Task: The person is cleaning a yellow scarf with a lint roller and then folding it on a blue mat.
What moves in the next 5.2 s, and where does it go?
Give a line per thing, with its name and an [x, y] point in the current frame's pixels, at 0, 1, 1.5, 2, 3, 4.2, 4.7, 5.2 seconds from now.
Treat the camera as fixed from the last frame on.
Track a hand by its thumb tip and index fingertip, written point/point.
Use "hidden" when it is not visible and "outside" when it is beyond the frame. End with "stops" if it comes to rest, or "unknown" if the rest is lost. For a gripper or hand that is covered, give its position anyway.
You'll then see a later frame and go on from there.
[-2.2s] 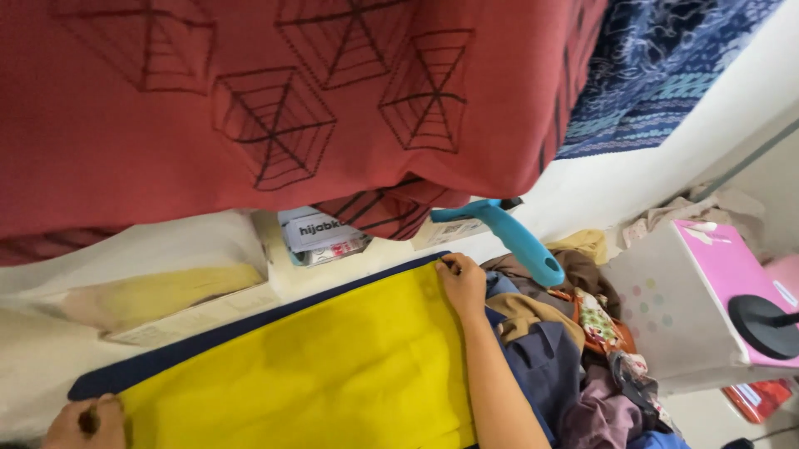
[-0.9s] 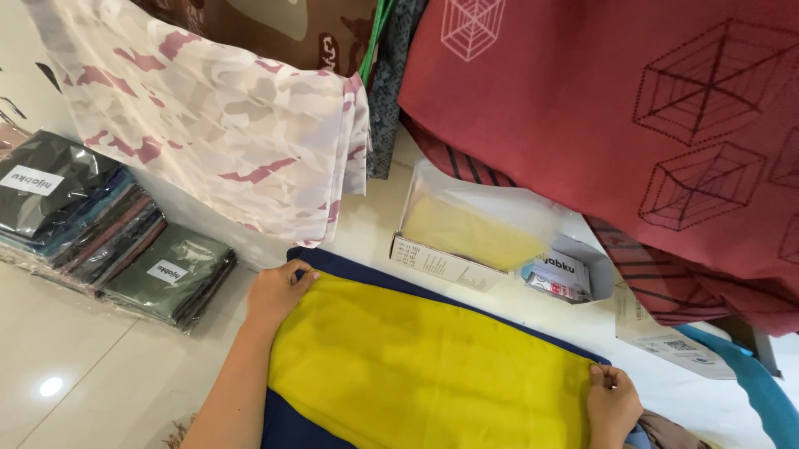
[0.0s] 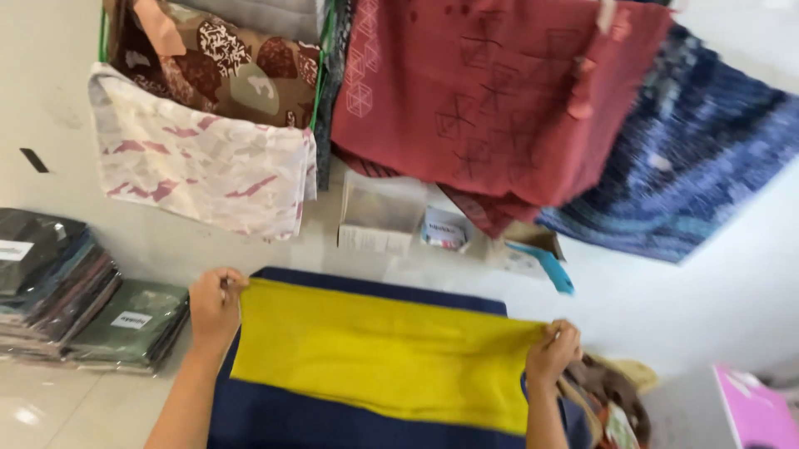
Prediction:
yellow scarf: [385, 355] [458, 355] [401, 394] [371, 378] [374, 378] [378, 384] stops
blue lint roller: [542, 258] [542, 258] [542, 258] [542, 258] [542, 258] [410, 367] [288, 308] [349, 436]
left hand: [238, 284]/[238, 281] outside [198, 190]/[197, 199] [259, 256]/[255, 263] [340, 351]/[337, 322] [246, 377]/[245, 369] [247, 381]/[245, 373] [245, 381]/[242, 375]
right hand: [552, 330]/[552, 326] outside [681, 308]/[684, 304] [539, 323]/[539, 320] [388, 363]/[394, 338] [433, 401]/[433, 389] [297, 332]/[297, 309] outside/[364, 430]

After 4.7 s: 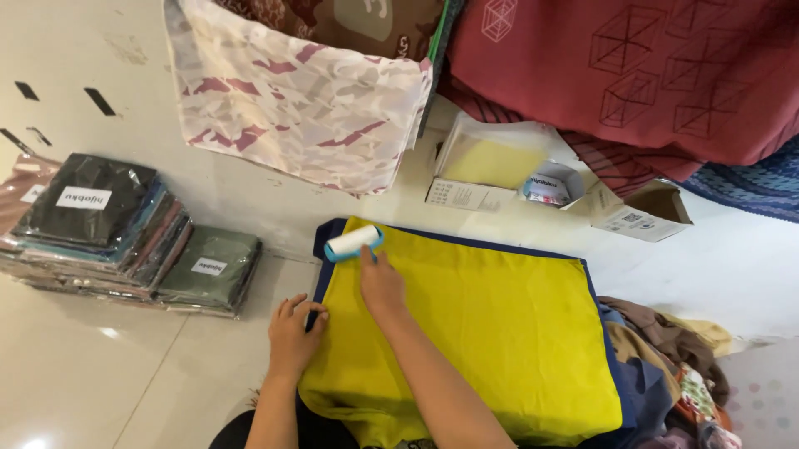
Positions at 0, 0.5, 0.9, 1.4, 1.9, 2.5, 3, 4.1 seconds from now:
blue lint roller: [357, 247] [431, 375] [421, 257] [457, 361] [484, 257] [543, 388] [531, 261] [559, 273]
left hand: [324, 319]/[321, 311] [321, 319]/[316, 313] [369, 295]/[362, 265] [376, 299]/[365, 270] [374, 301]/[365, 272] [371, 301]/[362, 270] [359, 304]/[352, 272] [361, 302]/[352, 273]
right hand: [370, 273]/[367, 248] [453, 408]/[448, 370] [428, 287]/[431, 262] [469, 403]/[470, 369] [485, 281]/[492, 262] [555, 423]/[560, 395] [537, 279]/[543, 262] [566, 297]/[573, 278]

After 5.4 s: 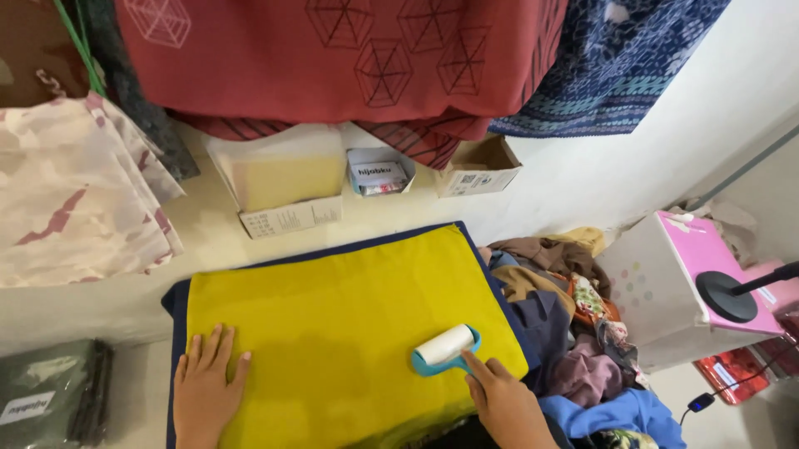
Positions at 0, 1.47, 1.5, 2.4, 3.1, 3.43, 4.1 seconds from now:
yellow scarf: [350, 339] [350, 339] [350, 339] [348, 341] [346, 363] [353, 418] [356, 424]
blue lint roller: [451, 352] [492, 170] [488, 171] [499, 196] stops
left hand: [246, 359]/[226, 332] [242, 359]/[223, 329] [240, 359]/[222, 329] [202, 305]/[183, 306] [170, 308]/[164, 302] [127, 432]/[129, 425] outside
right hand: [470, 379]/[467, 349] [511, 179]/[509, 160] [506, 179]/[504, 161] [458, 256]/[463, 248] [473, 249]/[475, 244] [529, 319]/[529, 309] [532, 396]/[529, 388]

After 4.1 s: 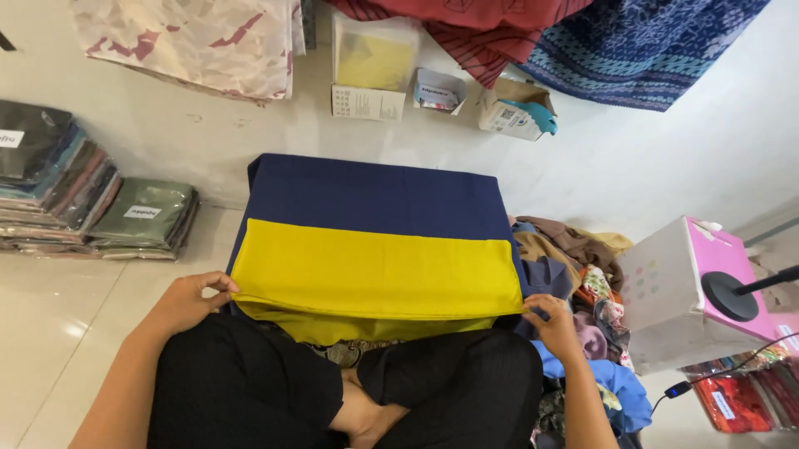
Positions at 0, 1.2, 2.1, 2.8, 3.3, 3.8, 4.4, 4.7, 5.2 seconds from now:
yellow scarf: [375, 281] [374, 294] [376, 255] [381, 239] stops
blue lint roller: [534, 114] [534, 114] [534, 114] [534, 114] [546, 99] [314, 203] [463, 217] [508, 223] [465, 207]
left hand: [224, 299]/[232, 294] [229, 237]/[231, 235] [276, 167]/[267, 171] [235, 196]/[227, 183] [263, 226]/[256, 210] [285, 203]/[286, 190] [293, 203]/[293, 187] [292, 206]/[291, 192] [287, 209]/[283, 189]
right hand: [525, 318]/[524, 310] [538, 268]/[539, 264] [496, 195]/[499, 196] [574, 144]/[568, 140] [545, 136]/[560, 112] [341, 208]/[325, 201] [493, 222]/[471, 212] [525, 225]/[512, 218] [499, 218]/[474, 200]

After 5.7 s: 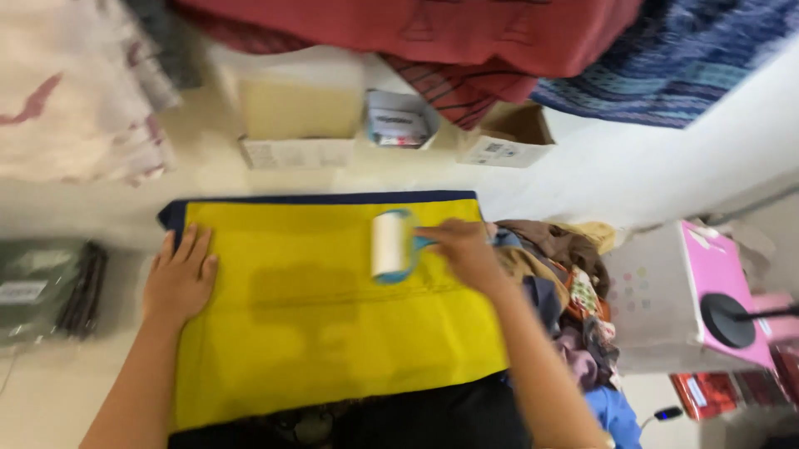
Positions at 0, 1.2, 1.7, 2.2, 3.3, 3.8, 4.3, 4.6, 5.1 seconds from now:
blue lint roller: [401, 243] [348, 263] [491, 253] [343, 226] [421, 211] [509, 210] [270, 265] [335, 247] [485, 242]
right hand: [434, 255]/[418, 234] [374, 260]/[357, 257] [508, 254]/[490, 248] [369, 223]/[349, 214] [445, 204]/[426, 200] [525, 208]/[511, 201] [294, 256]/[276, 253] [358, 241]/[339, 240] [504, 244]/[488, 235]

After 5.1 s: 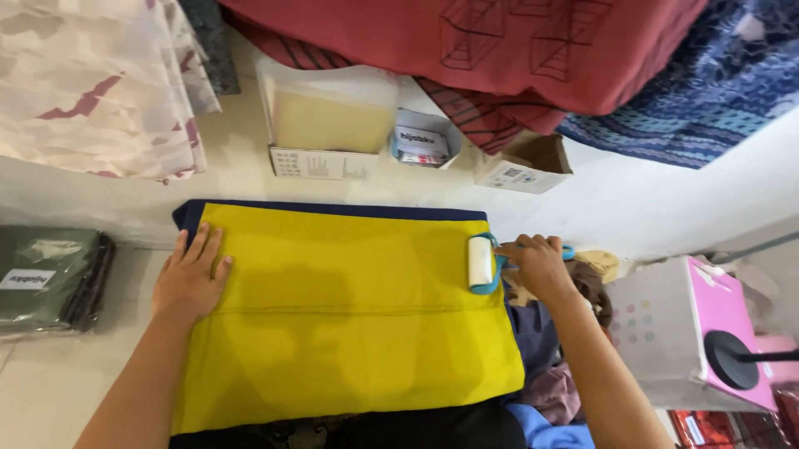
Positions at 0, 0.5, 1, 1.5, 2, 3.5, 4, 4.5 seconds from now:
yellow scarf: [347, 312] [347, 312] [347, 312] [347, 312] [347, 312] [358, 301] [351, 270] [334, 280]
blue lint roller: [492, 261] [578, 186] [534, 157] [576, 183] stops
left hand: [227, 259]/[217, 233] [231, 266]/[217, 232] [214, 264]/[191, 230] [307, 409]/[342, 368] [213, 402]/[249, 369] [169, 334]/[160, 335] [199, 231]/[188, 238] [180, 255]/[174, 259]
right hand: [511, 263]/[496, 254] [606, 218]/[606, 190] [553, 171]/[567, 153] [394, 413]/[377, 373] [501, 381]/[484, 352] [529, 327]/[524, 325] [501, 233]/[504, 237] [491, 244]/[499, 243]

